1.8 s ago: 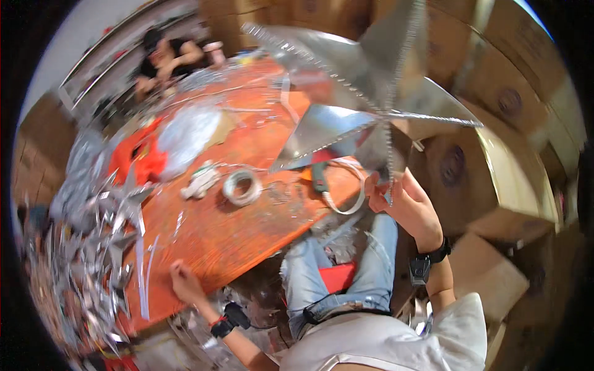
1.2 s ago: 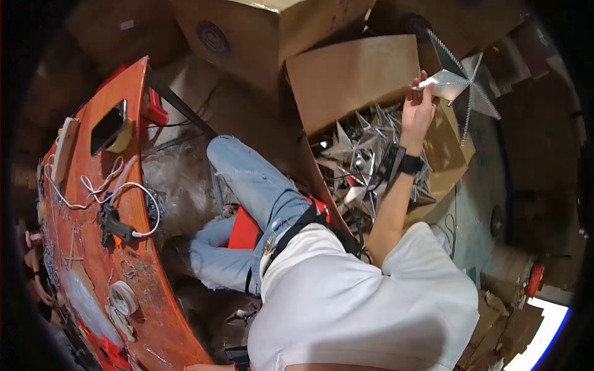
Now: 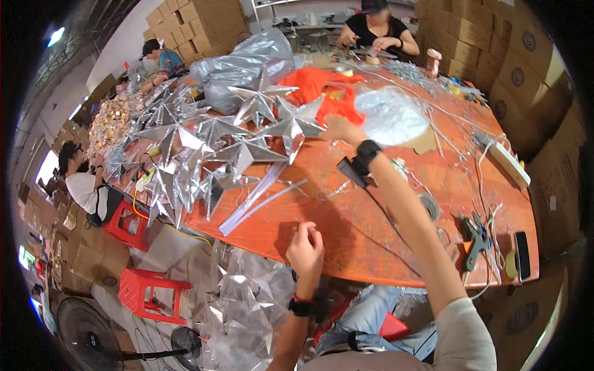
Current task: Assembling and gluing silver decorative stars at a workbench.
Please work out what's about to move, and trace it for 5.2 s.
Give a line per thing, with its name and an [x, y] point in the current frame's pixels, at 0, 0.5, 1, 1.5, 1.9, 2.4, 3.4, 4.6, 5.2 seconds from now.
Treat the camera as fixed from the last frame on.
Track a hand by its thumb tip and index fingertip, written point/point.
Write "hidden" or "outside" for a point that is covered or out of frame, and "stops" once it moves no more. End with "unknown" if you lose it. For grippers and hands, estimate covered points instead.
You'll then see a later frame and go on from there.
silver five-pointed star: [295, 121] [281, 122] [528, 145] hidden hidden hidden hidden hidden hidden
silver five-pointed star: [260, 96] [260, 96] [260, 96] [260, 96] [260, 96] [260, 96] [261, 97] [285, 74] outside
left hand: [312, 230]/[311, 227] [306, 233]/[304, 229] [315, 228]/[314, 226] [299, 226]/[296, 224] [301, 225]/[299, 223] [270, 229]/[269, 222] [283, 223]/[277, 219] [276, 220]/[273, 221] [265, 215]/[263, 214]
right hand: [323, 131]/[327, 123] [317, 139]/[323, 126] [510, 195]/[519, 182] unknown

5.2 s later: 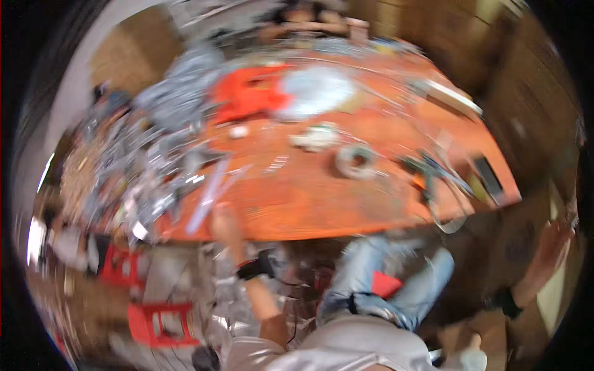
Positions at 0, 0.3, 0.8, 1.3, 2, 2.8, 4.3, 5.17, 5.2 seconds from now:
silver five-pointed star: [194, 154] [194, 154] [194, 154] [194, 154] [199, 156] [370, 68] hidden hidden hidden
silver five-pointed star: [196, 119] [196, 119] [196, 119] [196, 119] [196, 119] [196, 119] [196, 119] [209, 114] [208, 113]
left hand: [230, 205]/[229, 205] [220, 202]/[219, 201] [222, 203]/[221, 203] [220, 212]/[219, 211] [234, 212]/[232, 210] [202, 221]/[192, 218] [251, 211]/[249, 207] [265, 209]/[259, 209] [265, 210]/[258, 210]

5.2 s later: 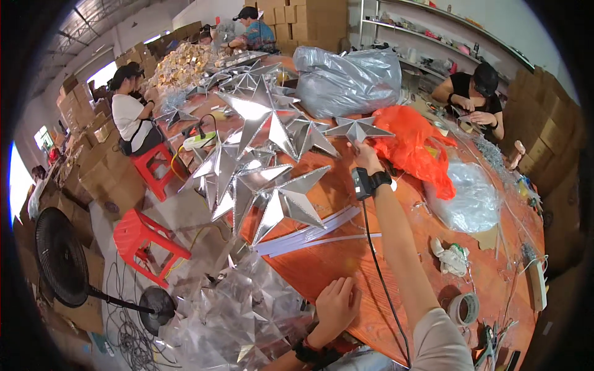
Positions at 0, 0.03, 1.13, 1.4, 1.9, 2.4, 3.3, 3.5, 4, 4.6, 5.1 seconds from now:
silver five-pointed star: [356, 126] [356, 125] [360, 106] [353, 109] [541, 167] hidden hidden hidden hidden hidden hidden
silver five-pointed star: [271, 111] [271, 111] [271, 111] [271, 111] [271, 111] [271, 111] [271, 111] [271, 111] [271, 111] [268, 115] [281, 91]
left hand: [358, 288]/[353, 284] [357, 289]/[351, 285] [368, 290]/[368, 288] [350, 291]/[347, 291] [335, 279]/[335, 276] [342, 257]/[338, 252] [268, 231]/[250, 221] [247, 212]/[216, 210] [249, 190]/[242, 193] [253, 144]/[234, 133] [258, 120]/[235, 114]
right hand: [350, 144]/[349, 139] [351, 143]/[349, 139] [371, 116]/[372, 114] [377, 117]/[370, 119] [562, 263]/[563, 244] unknown

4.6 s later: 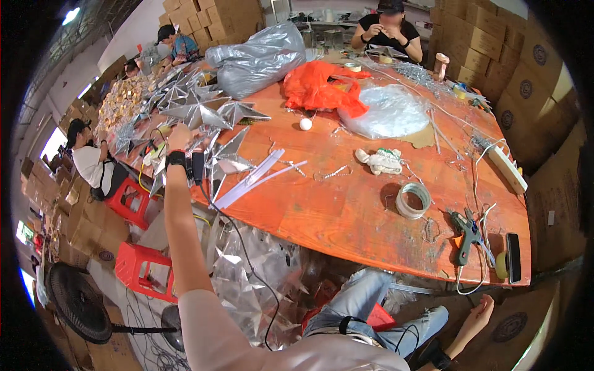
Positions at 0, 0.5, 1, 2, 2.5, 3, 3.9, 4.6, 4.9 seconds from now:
silver five-pointed star: [200, 106] [198, 84] [402, 188] hidden hidden hidden hidden hidden hidden
silver five-pointed star: hidden hidden hidden hidden hidden [187, 147] [201, 135] [219, 122] [237, 110]
left hand: [199, 133]/[183, 132] [194, 112]/[177, 115] [327, 209]/[304, 187] [431, 271]/[454, 248] [245, 140]/[228, 121] [199, 165]/[181, 172] [216, 144]/[192, 144] [236, 129]/[212, 128] [266, 117]/[239, 107]
right hand: [484, 303]/[486, 297] [481, 288]/[482, 281] [441, 232]/[477, 189] unknown

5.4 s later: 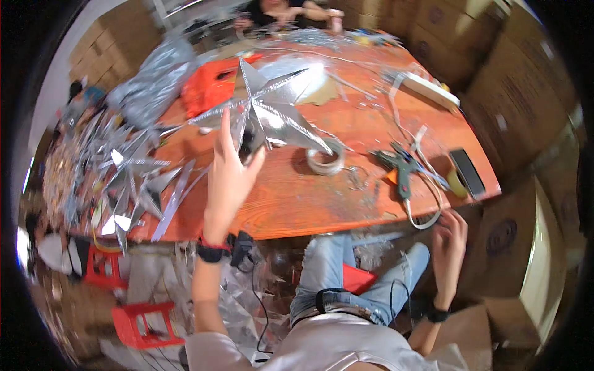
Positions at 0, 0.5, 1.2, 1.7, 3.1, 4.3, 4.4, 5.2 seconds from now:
silver five-pointed star: [252, 100] [436, 198] outside hidden hidden hidden hidden hidden
silver five-pointed star: [130, 163] [130, 163] [130, 163] [130, 163] [164, 162] outside outside hidden
silver five-pointed star: [144, 188] [144, 188] [144, 188] [144, 188] [144, 188] hidden hidden [166, 163]
left hand: [262, 150]/[222, 111] [420, 241]/[431, 197] [456, 301]/[489, 271] [283, 196]/[279, 168] [183, 188]/[148, 177] [406, 264]/[434, 218] [404, 260]/[430, 212] [195, 167]/[174, 160]
right hand: [436, 231]/[444, 212] [447, 255]/[463, 245] [458, 362]/[455, 367] [451, 273]/[450, 271] [417, 239]/[418, 239] outside outside [420, 267]/[420, 268]

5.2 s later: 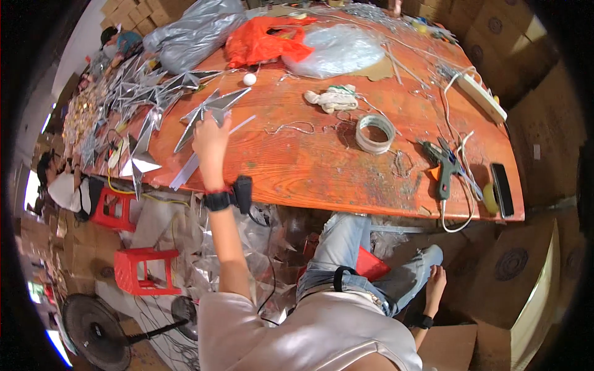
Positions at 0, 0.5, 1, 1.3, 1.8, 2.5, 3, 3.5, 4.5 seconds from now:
silver five-pointed star: [205, 107] [211, 101] [302, 71] [447, 230] [478, 364] hidden hidden hidden hidden
silver five-pointed star: [132, 158] [132, 158] [132, 158] [132, 158] [132, 158] [132, 158] [132, 158] [106, 151] [221, 147]
left hand: [235, 116]/[213, 105] [235, 110]/[207, 103] [297, 154]/[274, 97] [382, 260]/[415, 224] [417, 276]/[460, 237] [388, 179]/[399, 157] [160, 169]/[156, 174] [151, 192]/[139, 189] [224, 203]/[207, 195]
right hand: [435, 269]/[434, 270] [432, 259]/[433, 260] [476, 262]/[480, 254] [473, 275]/[514, 245] [457, 366]/outside [437, 337]/[439, 338] [444, 258]/[443, 264] [444, 259]/[443, 255] [436, 240]/[448, 217]

